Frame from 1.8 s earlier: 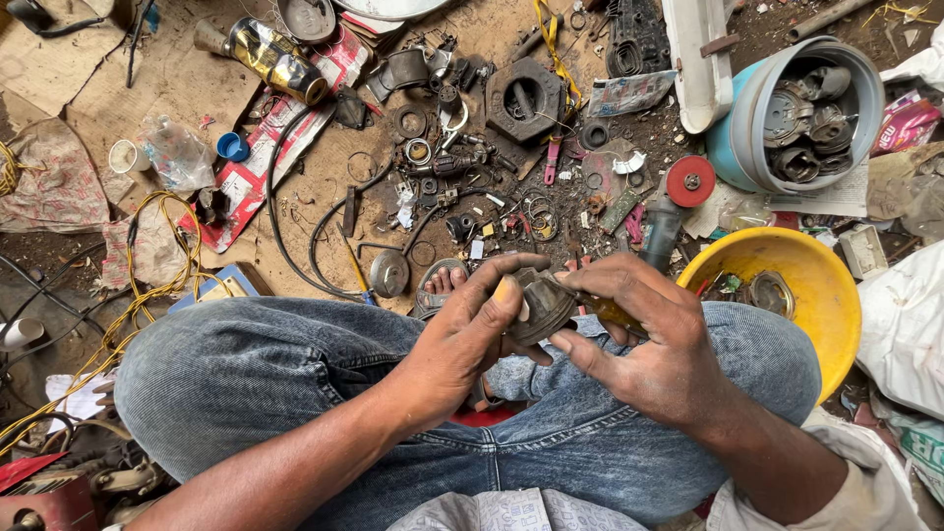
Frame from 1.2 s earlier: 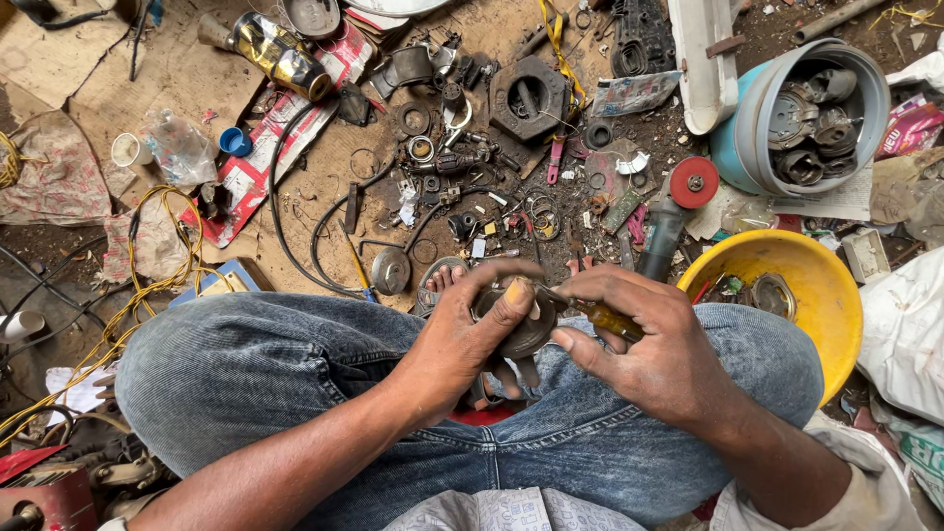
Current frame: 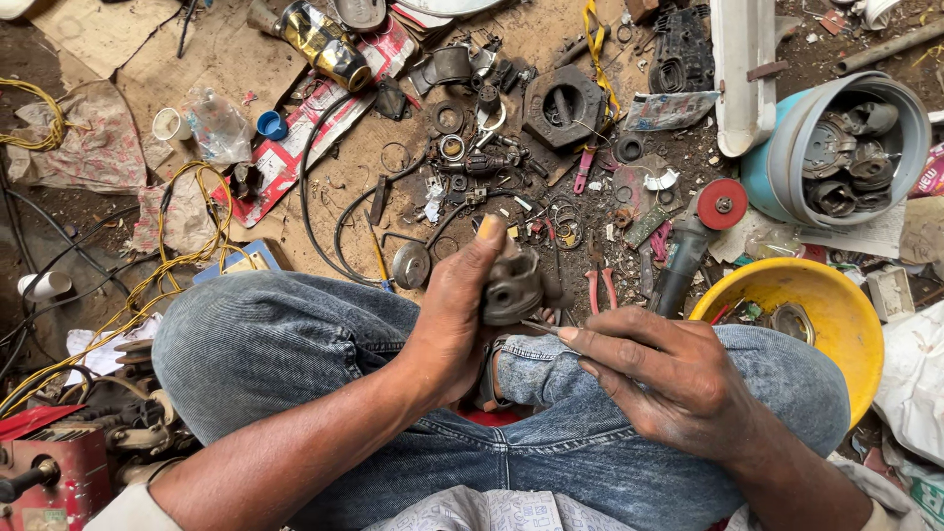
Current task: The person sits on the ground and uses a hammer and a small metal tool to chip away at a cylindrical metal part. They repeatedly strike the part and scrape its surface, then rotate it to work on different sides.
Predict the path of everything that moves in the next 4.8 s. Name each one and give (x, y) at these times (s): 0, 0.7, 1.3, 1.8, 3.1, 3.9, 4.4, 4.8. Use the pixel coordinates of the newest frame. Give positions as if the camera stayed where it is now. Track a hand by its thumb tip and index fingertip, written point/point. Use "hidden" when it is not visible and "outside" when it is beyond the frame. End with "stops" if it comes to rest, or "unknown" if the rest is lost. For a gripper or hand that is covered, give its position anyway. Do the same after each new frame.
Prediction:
cylindrical metal piston: (510, 288) (509, 287) (517, 295) (512, 300) (510, 299) (518, 309) (498, 283) (485, 285)
yellow-handled screwdriver: (568, 335) (563, 333) (567, 335) (556, 339) (569, 333) (576, 344) (585, 343) (654, 268)
left hand: (481, 220)/(535, 264) (471, 223)/(533, 267) (493, 238)/(540, 267) (482, 245)/(529, 272) (465, 230)/(533, 268) (485, 238)/(538, 286) (480, 249)/(499, 277) (438, 231)/(497, 249)
right hand: (591, 367)/(568, 331) (588, 361)/(572, 328) (600, 369)/(566, 337) (593, 377)/(552, 344) (601, 360)/(575, 329) (593, 362)/(573, 342) (588, 369)/(556, 327) (644, 279)/(638, 240)

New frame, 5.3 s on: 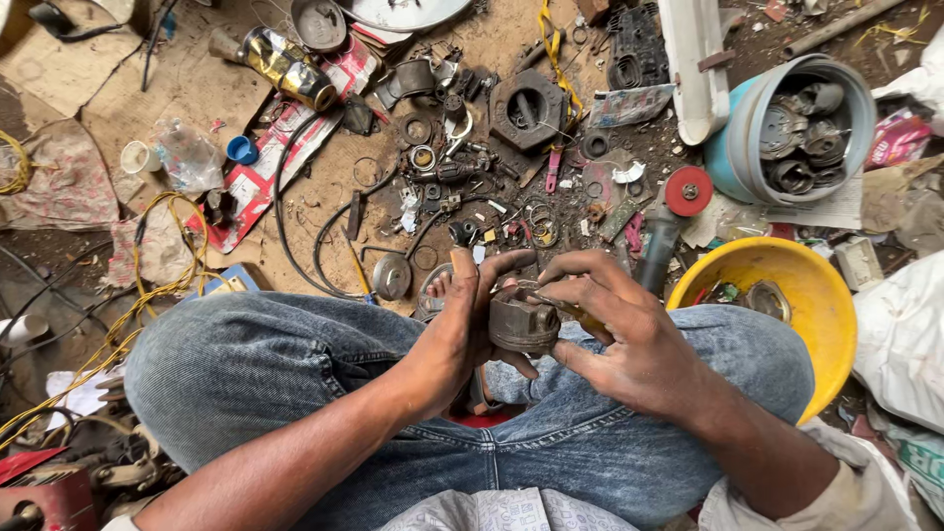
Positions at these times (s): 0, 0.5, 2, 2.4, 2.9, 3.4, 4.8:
cylindrical metal piston: (522, 320) (517, 321) (529, 321) (530, 308) (461, 214) (552, 110) (550, 118)
yellow-handled screwdriver: (578, 313) (608, 315) (620, 331) (670, 311) (536, 269) (499, 257) (501, 254)
left hand: (457, 254)/(535, 255) (557, 377)/(530, 275) (484, 280)/(567, 308) (492, 287)/(558, 295) (482, 237)/(463, 197) (547, 141)/(549, 91) (468, 136)/(460, 113)
right hand: (557, 353)/(544, 300) (568, 338)/(565, 283) (570, 360)/(562, 303) (609, 323)/(604, 275) (604, 233)/(598, 209) (501, 277)/(499, 253) (502, 249)/(491, 236)

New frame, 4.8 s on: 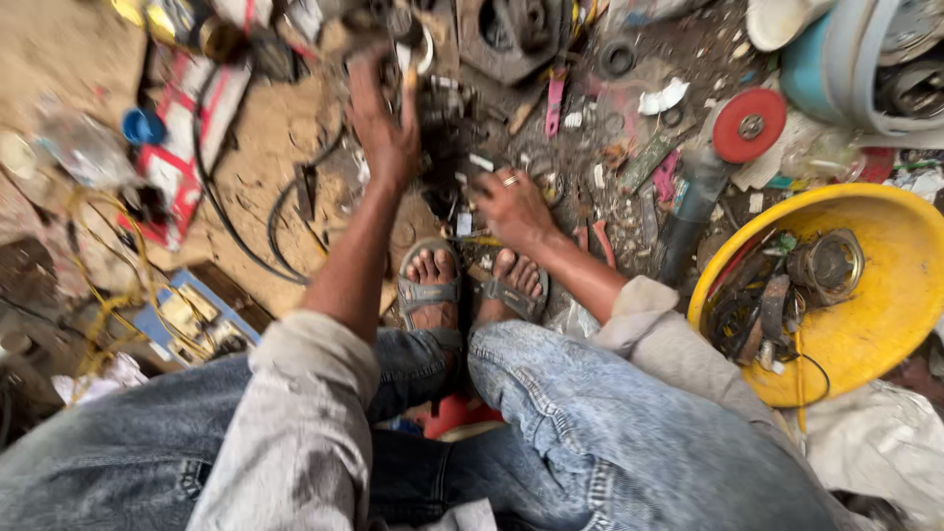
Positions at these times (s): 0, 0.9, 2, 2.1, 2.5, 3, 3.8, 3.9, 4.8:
red-handled pliers: (590, 236) (590, 236) (590, 236) (590, 236) (584, 232) (578, 104) (564, 48) (542, 53) (555, 58)
left hand: (409, 73)/(387, 41) (535, 50)/outside (527, 30)/(523, 10) (526, 26)/(523, 17) (530, 23)/(526, 16) (537, 25)/(533, 16) (527, 32)/(525, 16) stops
right hand: (487, 209)/(470, 194) (550, 13)/outside (534, 19)/outside (555, 23)/outside (560, 257)/(604, 212) (576, 157)/(627, 91) (548, 98)/(588, 30) (548, 97)/(574, 20) (553, 94)/(607, 17)

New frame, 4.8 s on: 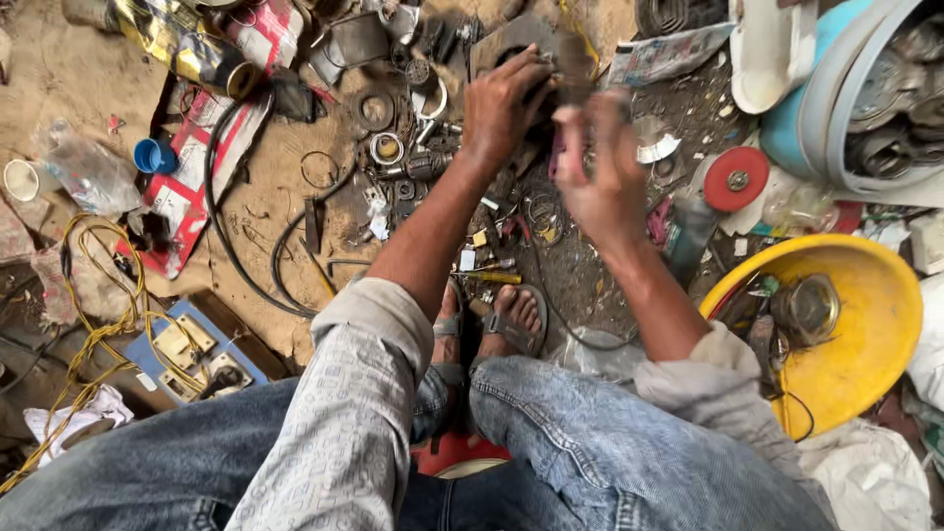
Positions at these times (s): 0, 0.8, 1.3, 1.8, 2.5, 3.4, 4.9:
cylindrical metal piston: (540, 83) (537, 105) (529, 89) (525, 89) (526, 85) (526, 108) (525, 84)
red-handled pliers: (578, 118) (572, 123) (588, 105) (559, 112) (561, 113) (561, 132) (591, 115)
left hand: (547, 88)/(545, 73) (543, 87)/(541, 68) (538, 95)/(538, 79) (542, 91)/(542, 77) (541, 92)/(541, 79) (539, 95)/(535, 74) (535, 118)/(542, 53)
right hand: (573, 149)/(628, 84) (565, 148)/(606, 84) (566, 154)/(606, 97) (556, 156)/(594, 85) (559, 158)/(596, 91) (557, 153)/(600, 86) (578, 166)/(636, 97)

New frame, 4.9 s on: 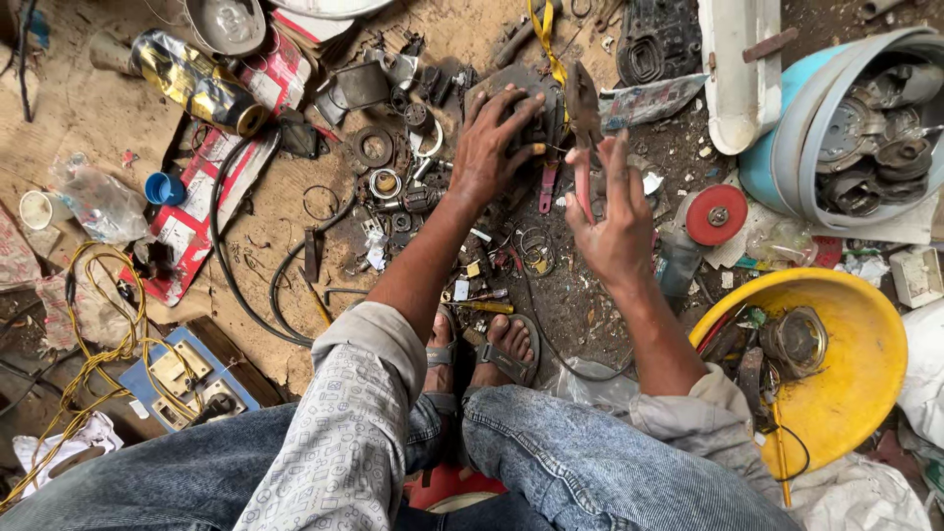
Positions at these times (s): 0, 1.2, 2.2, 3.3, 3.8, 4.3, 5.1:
red-handled pliers: (587, 150) (602, 153) (596, 159) (610, 165) (580, 155) (597, 151) (561, 142)
left hand: (536, 153)/(542, 95) (540, 155)/(545, 101) (546, 129)/(546, 114) (534, 118)/(541, 104) (537, 127)/(541, 110) (532, 122)/(539, 106) (534, 133)/(535, 115)
right hand: (575, 198)/(628, 136) (574, 191)/(636, 142) (577, 204)/(630, 147) (587, 209)/(645, 153) (574, 204)/(618, 135) (584, 201)/(637, 133) (556, 191)/(598, 129)

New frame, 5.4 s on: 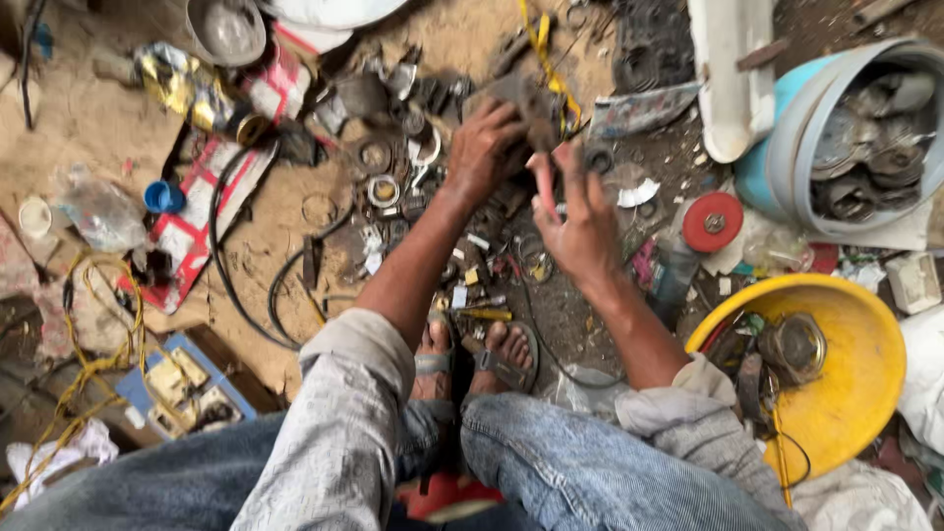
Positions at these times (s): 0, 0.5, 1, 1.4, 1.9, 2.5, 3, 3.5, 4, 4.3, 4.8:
red-handled pliers: (547, 158) (563, 161) (548, 159) (555, 152) (552, 165) (562, 154) (575, 160) (574, 161) (581, 155) (570, 156) (599, 192)
left hand: (526, 140)/(531, 118) (525, 143)/(527, 128) (522, 134)/(529, 117) (527, 137)/(529, 119) (525, 142)/(531, 125) (520, 146)/(526, 128) (520, 165)/(530, 115) (517, 158)/(515, 94) (517, 159)/(509, 100) (522, 159)/(512, 99) (516, 168)/(515, 108)
right hand: (537, 192)/(578, 130) (543, 196)/(595, 141) (541, 191)/(577, 132) (543, 186)/(576, 133) (546, 198)/(593, 143) (543, 196)/(595, 145) (558, 199)/(612, 144) (555, 205)/(615, 153) (553, 189)/(591, 144) (555, 202)/(607, 152) (582, 228)/(636, 179)

